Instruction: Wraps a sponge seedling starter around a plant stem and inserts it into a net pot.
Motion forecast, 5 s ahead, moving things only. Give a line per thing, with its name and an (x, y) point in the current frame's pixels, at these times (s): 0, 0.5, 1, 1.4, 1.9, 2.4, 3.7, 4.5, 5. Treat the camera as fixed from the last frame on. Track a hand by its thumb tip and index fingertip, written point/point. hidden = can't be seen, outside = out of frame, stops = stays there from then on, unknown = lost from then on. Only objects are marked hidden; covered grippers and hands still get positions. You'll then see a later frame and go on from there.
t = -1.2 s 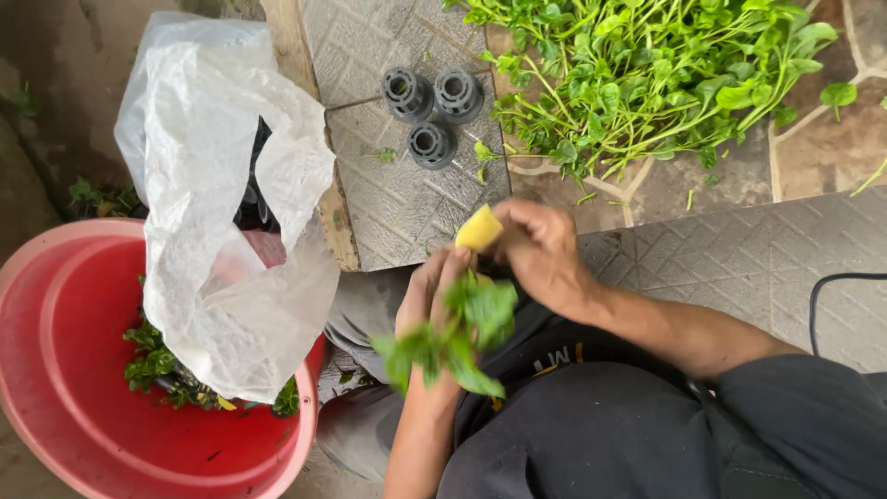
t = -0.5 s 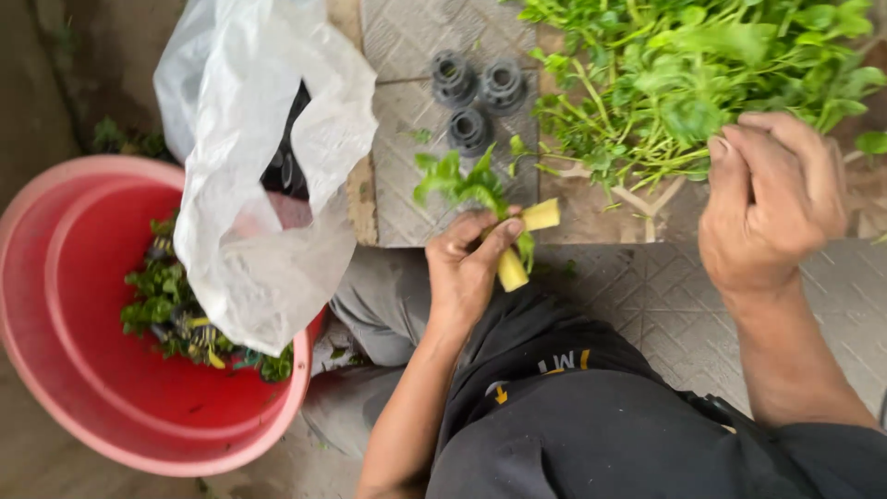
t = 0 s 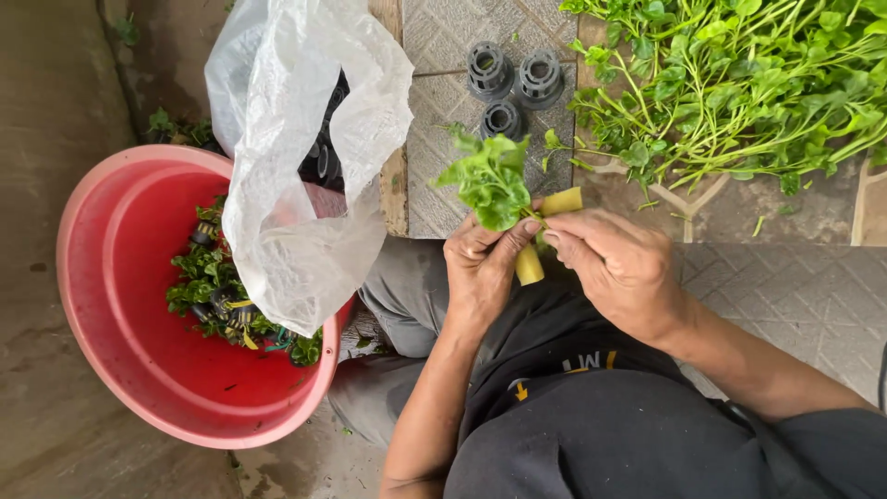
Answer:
bunch of leafy green cuttings: (488, 180) (488, 209) (491, 183) (508, 183) (513, 170) (481, 183) (478, 188) (467, 195) (481, 200)
yellow sponge strip: (539, 233) (543, 231) (549, 237) (561, 242) (570, 231) (545, 233) (548, 232) (555, 226) (527, 224)
single leafy green sprig: hidden hidden hidden outside (625, 109) (517, 167) hidden hidden hidden
left hand: (536, 227)/(537, 210) (528, 232)/(529, 209) (536, 221)/(542, 216) (551, 226)/(551, 228) (554, 212)/(559, 207) (526, 214)/(535, 211) (530, 224)/(531, 219) (526, 232)/(529, 220) (514, 224)/(515, 207)
right hand: (555, 234)/(553, 214) (562, 229)/(560, 212) (747, 184)/(751, 175) outside (670, 194)/(665, 163) (552, 231)/(554, 214) (554, 235)/(553, 212) (568, 228)/(578, 171) (535, 243)/(535, 213)

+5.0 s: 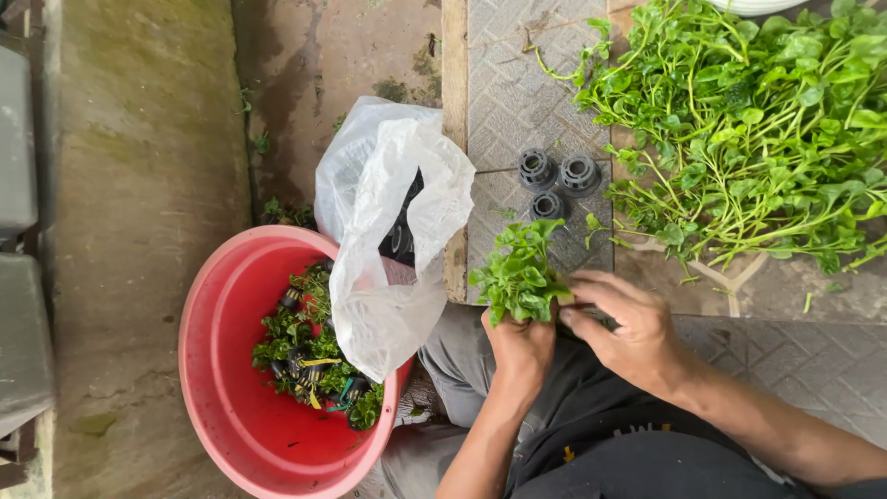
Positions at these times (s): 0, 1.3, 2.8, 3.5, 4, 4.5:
bunch of leafy green cuttings: (521, 274) (570, 190) outside outside (668, 147) (528, 215)
yellow sponge strip: (561, 297) (593, 233) outside outside (683, 132) (534, 283)
yellow sponge piece: hidden hidden hidden outside (600, 109) (501, 283)
left hand: (552, 297)/(552, 282) (589, 244)/(590, 235) outside outside (586, 138)/(596, 134) (500, 307)/(507, 279)
right hand: (567, 313)/(565, 287) (609, 243)/(608, 214) outside outside (724, 127)/(717, 83) (564, 270)/(548, 252)

